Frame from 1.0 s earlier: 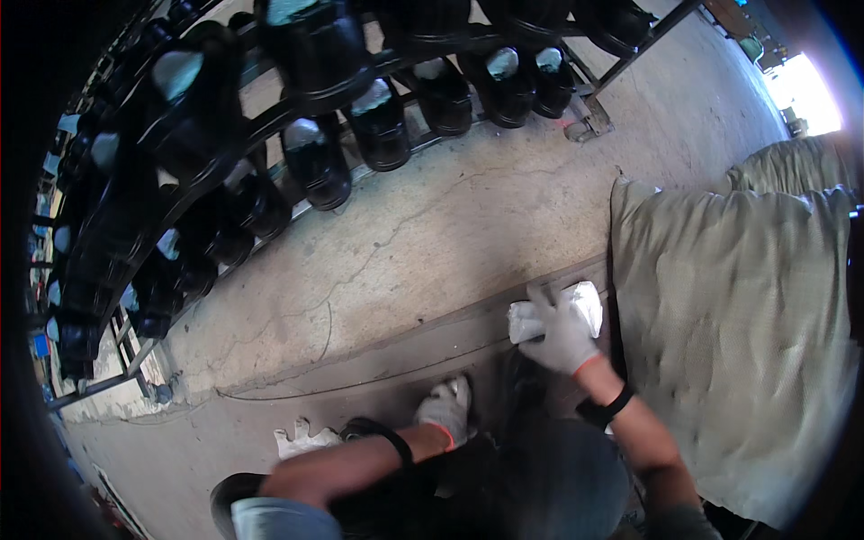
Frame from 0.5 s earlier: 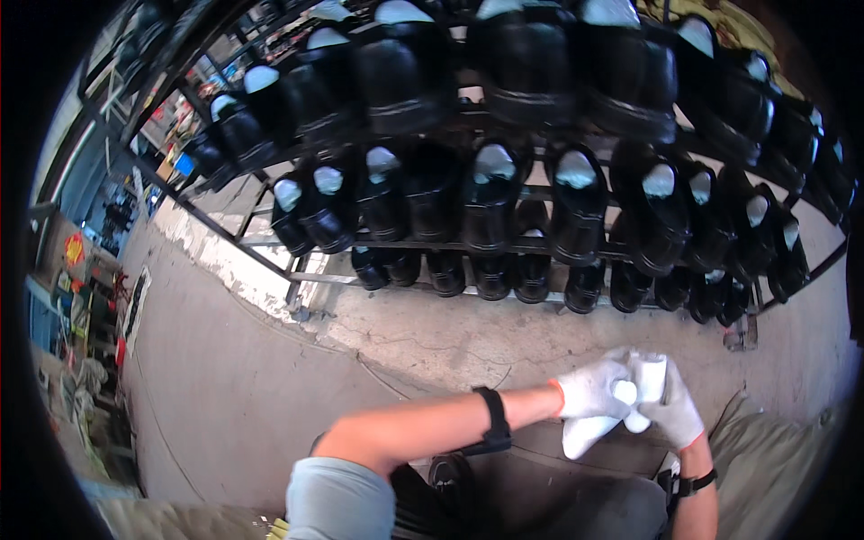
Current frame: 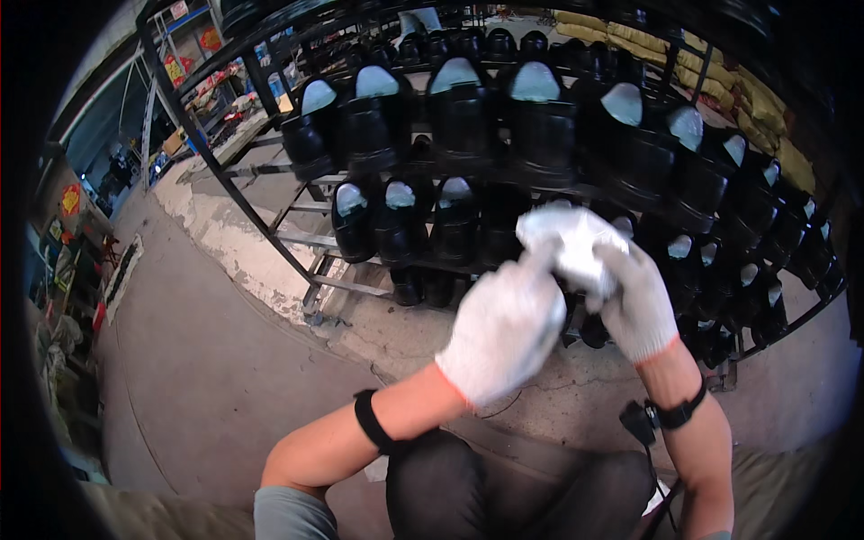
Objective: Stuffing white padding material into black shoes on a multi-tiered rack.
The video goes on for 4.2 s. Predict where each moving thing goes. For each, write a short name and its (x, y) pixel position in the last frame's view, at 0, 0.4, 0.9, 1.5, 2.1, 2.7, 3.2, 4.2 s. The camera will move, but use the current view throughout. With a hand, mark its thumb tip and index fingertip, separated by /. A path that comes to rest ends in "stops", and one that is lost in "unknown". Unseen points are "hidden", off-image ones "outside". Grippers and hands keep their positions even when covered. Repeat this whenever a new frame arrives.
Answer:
white padding wad: (574, 244) (539, 221) (507, 201) (507, 201) (507, 201) (507, 201) (507, 201) hidden
white padding wad: (553, 313) (505, 267) (518, 361) hidden hidden hidden hidden hidden
white padding wad: (663, 473) (663, 473) (663, 473) (663, 473) (644, 482) (473, 365) hidden hidden
left hand: (544, 320)/(538, 304) (509, 276)/(500, 260) (513, 315)/(507, 330) (526, 324)/(529, 313) (520, 425)/(531, 408) (467, 376)/(473, 368) (442, 299)/(439, 287) (160, 38)/(160, 59)
right hand: (598, 253)/(586, 230) (493, 180)/(496, 168) (533, 385)/(512, 356) (523, 277)/(517, 254) (637, 486)/(658, 478) (490, 354)/(489, 325) (433, 265)/(435, 249) unknown

